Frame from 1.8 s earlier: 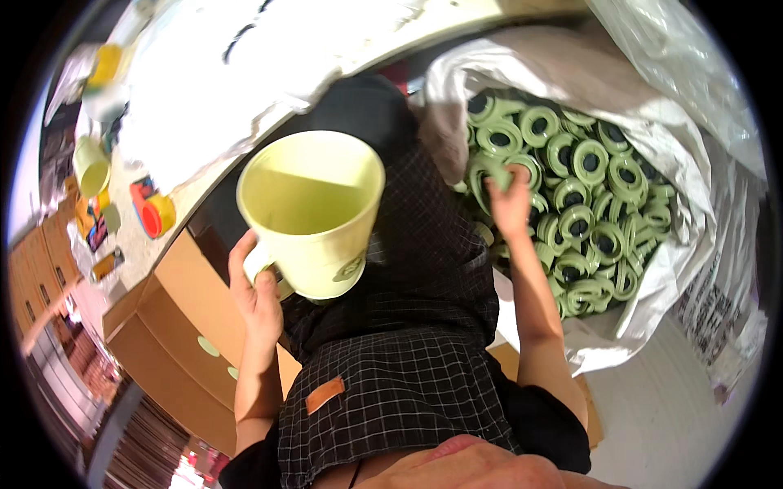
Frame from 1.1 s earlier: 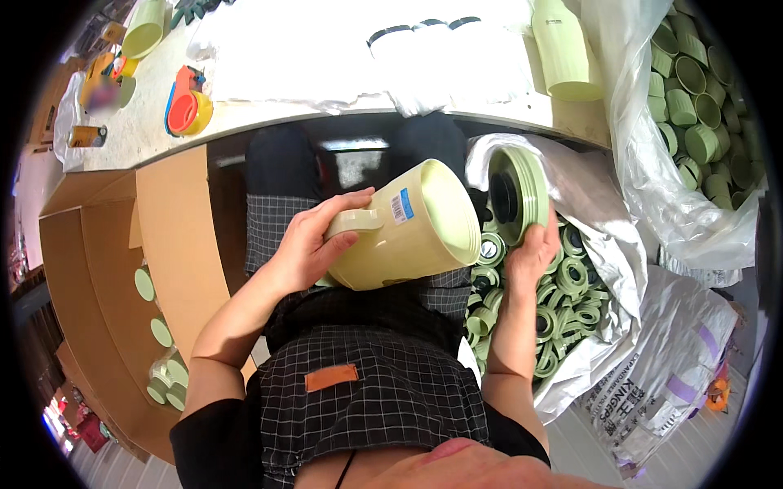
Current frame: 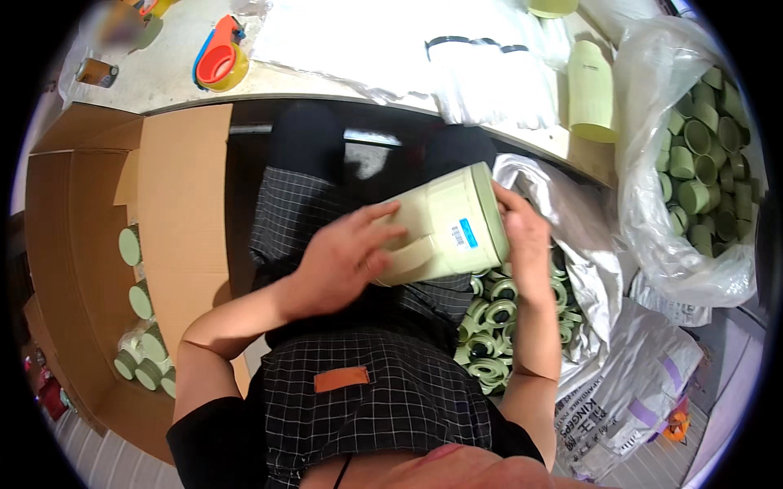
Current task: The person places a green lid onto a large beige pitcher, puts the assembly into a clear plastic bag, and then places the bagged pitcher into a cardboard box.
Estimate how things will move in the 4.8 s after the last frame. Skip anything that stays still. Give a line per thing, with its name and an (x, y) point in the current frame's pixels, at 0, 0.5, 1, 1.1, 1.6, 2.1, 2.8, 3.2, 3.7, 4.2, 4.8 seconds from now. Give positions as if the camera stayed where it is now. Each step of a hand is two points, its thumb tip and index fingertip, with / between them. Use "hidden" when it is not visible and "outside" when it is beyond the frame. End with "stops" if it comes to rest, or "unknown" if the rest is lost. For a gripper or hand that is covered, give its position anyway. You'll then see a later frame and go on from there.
pale green pitcher: (431, 230) (417, 223) (426, 215) (426, 215) (426, 215) (389, 178) (151, 212) (132, 206) (130, 171) stops
green ring lid with black center: (491, 214) (488, 208) (493, 199) (493, 199) (493, 199) (428, 120) hidden hidden hidden hidden hidden
clear plastic bag: hidden (379, 46) (501, 112) (518, 124) (489, 150) (391, 163) (152, 223) (132, 214) hidden hidden hidden
pale green pitcher: (592, 92) (592, 92) (592, 92) (592, 92) (592, 92) (592, 92) (592, 92) (597, 98) (468, 201) (338, 234) (329, 214)
green cup-shaped cap: hidden hidden hidden hidden hidden hidden hidden hidden hidden (457, 235) (473, 232)
left hand: (388, 259)/(402, 224) (381, 40)/(373, 43) (470, 106)/(471, 114) (482, 115)/(486, 118) (422, 130)/(429, 124) (327, 241)/(312, 196) (124, 254)/(124, 259) (107, 217)/(107, 229) (318, 120)/(313, 76) (316, 169)/(319, 165) (291, 154)/(298, 149)
right hand: (508, 215)/(492, 192) (490, 203)/(482, 159) (477, 134)/(482, 126) (495, 142)/(496, 139) (521, 180)/(520, 178) (366, 264)/(377, 217) (415, 224)/(420, 202) (601, 135)/(593, 138) (545, 163)/(531, 160) (466, 237)/(468, 233) (465, 235)/(481, 235)

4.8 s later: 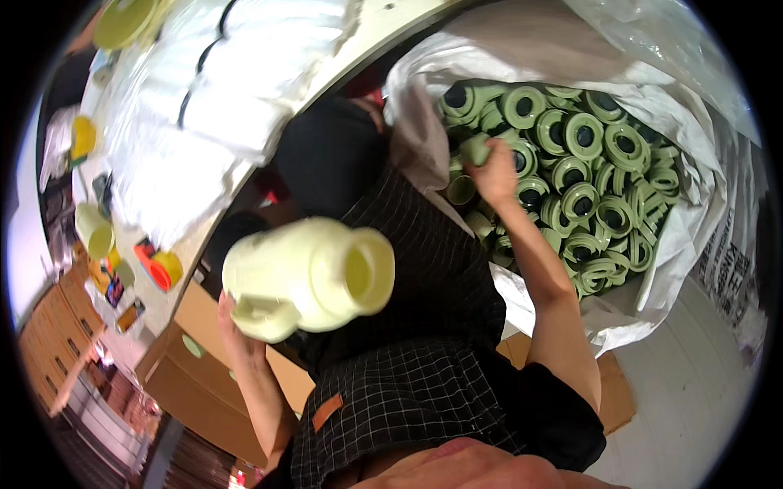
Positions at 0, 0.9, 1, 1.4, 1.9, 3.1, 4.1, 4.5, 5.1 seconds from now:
pale green pitcher: (306, 279) (223, 292) (232, 305) (284, 263) (309, 257) (303, 327) (291, 299) (293, 292) (293, 292)
green cup-shaped cap: (475, 150) (349, 289) (321, 318) hidden hidden hidden (304, 320) stops
green ring lid with black center: hidden hidden hidden (512, 165) (496, 144) (323, 288) (285, 279) (259, 286) (259, 286)
clear plastic bag: hidden hidden hidden hidden hidden hidden (198, 168) (222, 186) (265, 161)
left hand: (227, 295)/(235, 276) (138, 350)/(150, 330) (176, 353)/(179, 333) (253, 311)/(221, 274) (244, 302)/(237, 269) (310, 329)/(270, 289) (187, 150)/(194, 151) (199, 169)/(214, 167) (195, 214)/(213, 216)
right hand: (468, 161)/(487, 146) (361, 304)/(359, 257) (418, 193)/(426, 161) (446, 159)/(462, 158) (520, 154)/(524, 158) (326, 353)/(301, 287) (294, 253)/(274, 197) (249, 185)/(257, 168) (350, 75)/(363, 82)

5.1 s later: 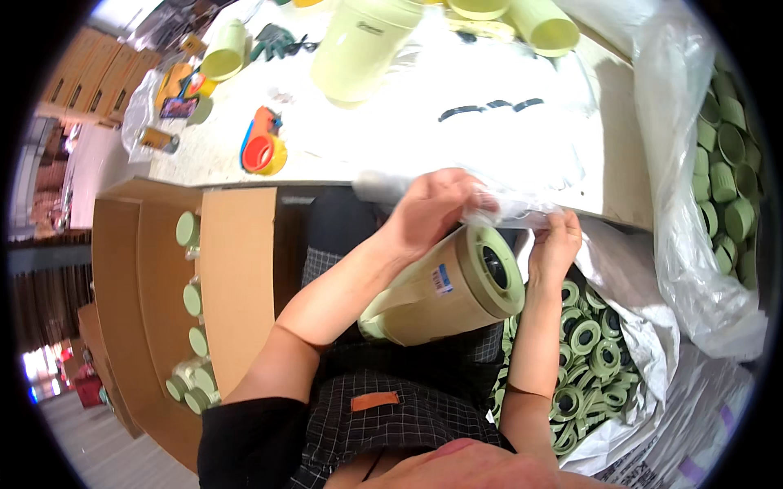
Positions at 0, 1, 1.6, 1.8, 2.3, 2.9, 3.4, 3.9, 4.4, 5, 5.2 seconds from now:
pale green pitcher: (438, 291) (391, 265) (169, 337) (187, 340) hidden hidden hidden hidden hidden (182, 350) (182, 350)
green cup-shaped cap: (371, 325) hidden (157, 351) (178, 338) hidden hidden hidden hidden hidden (179, 345) (179, 345)
green ring lid with black center: (493, 269) (403, 218) hidden hidden hidden hidden hidden hidden hidden hidden hidden
clear plastic bag: (495, 205) (403, 247) (167, 339) (189, 340) hidden hidden hidden hidden hidden (182, 366) (182, 366)
pale green pitcher: (365, 46) (365, 46) (365, 46) (365, 46) (365, 46) (365, 46) (365, 46) (365, 46) (402, 4) (323, 61) (321, 60)
green cup-shaped cap: hidden hidden hidden hidden hidden hidden (472, 313) (498, 317) (533, 322) (510, 310) (511, 307)
left hand: (470, 186)/(474, 201) (347, 306)/(321, 273) (178, 364)/(187, 360) (199, 358)/(210, 359) (182, 351)/(175, 351) (397, 214)/(410, 198) (444, 305)/(457, 302) (450, 299)/(460, 290) (348, 33)/(324, 21) (287, 68)/(288, 69) (320, 74)/(308, 64)
right hand: (549, 209)/(555, 220) (417, 312)/(427, 281) (288, 354)/(261, 308) (371, 306)/(371, 271) (672, 177)/(692, 169) (626, 275)/(637, 265) (452, 341)/(463, 326) (455, 340)/(461, 318) (552, 323)/(546, 325) (522, 306)/(541, 281) (493, 315)/(539, 284)

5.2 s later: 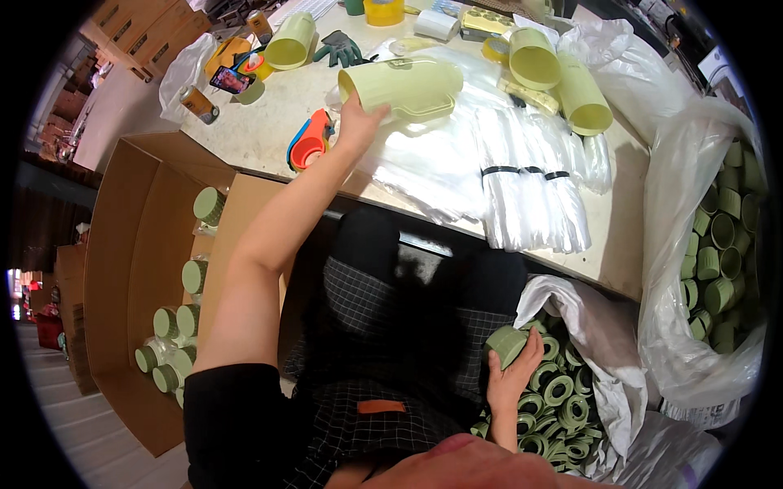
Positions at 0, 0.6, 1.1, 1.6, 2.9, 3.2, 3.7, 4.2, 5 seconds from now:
pale green pitcher: (401, 89) (452, 244) (498, 338) (455, 308) (467, 318) (441, 332) (440, 343) (447, 339) (456, 326)
green cup-shaped cap: (507, 346) (540, 287) hidden hidden hidden (375, 345) hidden hidden (375, 339)
green ring lid with black center: hidden hidden (539, 380) (497, 369) (569, 315) (503, 320) (496, 339) (489, 335) (511, 321)
left hand: (384, 99)/(375, 85) (354, 177)/(371, 173) (447, 332)/(461, 288) (396, 307)/(387, 279) (418, 307)/(427, 288) (409, 314)/(432, 296) (418, 328)/(425, 307) (425, 331)/(432, 305) (429, 148)/(428, 157)
right hand: (492, 350)/(535, 329) (539, 306)/(576, 269) (462, 369)/(469, 349) (495, 370)/(504, 380) (564, 337)/(566, 316) (485, 374)/(500, 320) (490, 381)/(494, 334) (532, 352)/(514, 280) (515, 267)/(499, 258)

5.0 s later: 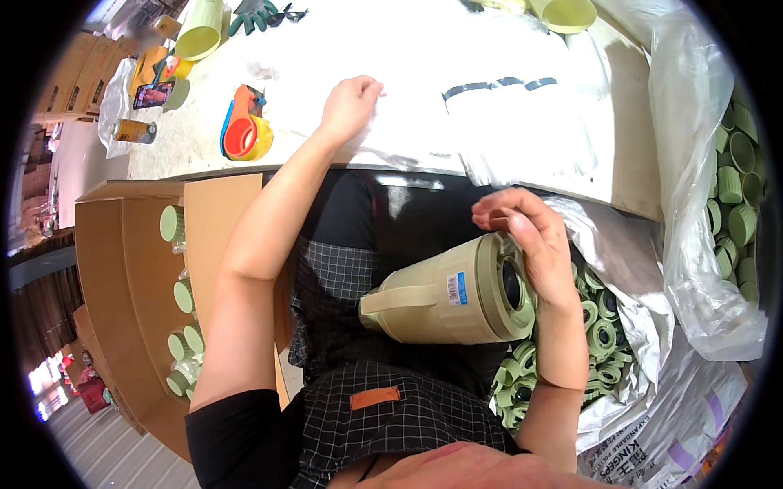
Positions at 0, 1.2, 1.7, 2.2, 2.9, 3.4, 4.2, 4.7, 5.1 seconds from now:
pale green pitcher: (443, 296) (443, 296) (369, 240) (155, 290) (174, 330) stops
green cup-shaped cap: (369, 311) (369, 311) (213, 308) (139, 300) (170, 328) stops
green ring lid with black center: (507, 287) (507, 287) (361, 181) hidden hidden hidden hidden hidden hidden
clear plastic bag: (367, 112) (504, 205) (371, 221) (157, 284) (176, 320) stops
pale green pitcher: (201, 27) (201, 27) (201, 27) (201, 27) (201, 27) (183, 32) (473, 281) (439, 255) (433, 228)
left hand: (376, 85)/(379, 95) (443, 200)/(447, 186) (335, 292)/(325, 277) (165, 316)/(170, 316) (172, 259)/(163, 250) (211, 24)/(197, 26) (349, 252)/(368, 236) (347, 246)/(360, 228) (336, 226)/(354, 213)
right hand: (504, 218)/(483, 206) (566, 250)/(560, 248) (389, 325)/(388, 282) (319, 345)/(289, 304) (351, 238)/(338, 212) (350, 253)/(339, 228) (528, 260)/(550, 227) (725, 230)/(740, 248) (727, 244)/(740, 253)

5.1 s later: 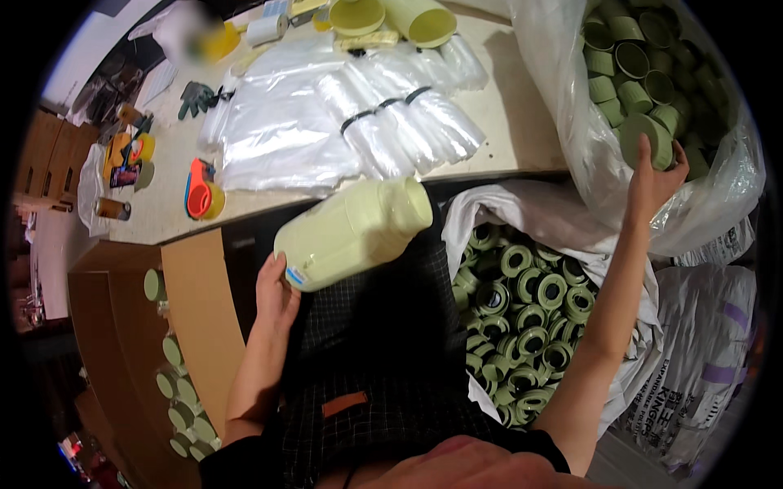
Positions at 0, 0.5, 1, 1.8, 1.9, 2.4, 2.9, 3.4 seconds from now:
pale green pitcher: (351, 232) (340, 279) (288, 258) (344, 258) (346, 257) (371, 271) (342, 288) (349, 296)
green cup-shaped cap: (645, 142) (411, 277) (386, 257) (353, 296) (349, 301) (327, 327) (320, 340) hidden
green ring lid with black center: hidden hidden hidden hidden hidden (488, 303) (465, 268) (402, 249)
left hand: (280, 253)/(294, 242) (277, 269)/(296, 261) (228, 263)/(238, 247) (339, 276)/(298, 226) (329, 275)/(294, 232) (337, 270)/(337, 249) (331, 281)/(335, 263) (333, 288)/(345, 268)
right hand: (646, 141)/(669, 144) (426, 302)/(425, 225) (545, 278)/(541, 208) (458, 319)/(467, 317) (456, 319)/(463, 320) (490, 299)/(500, 299) (466, 267)/(478, 250) (418, 293)/(418, 238)

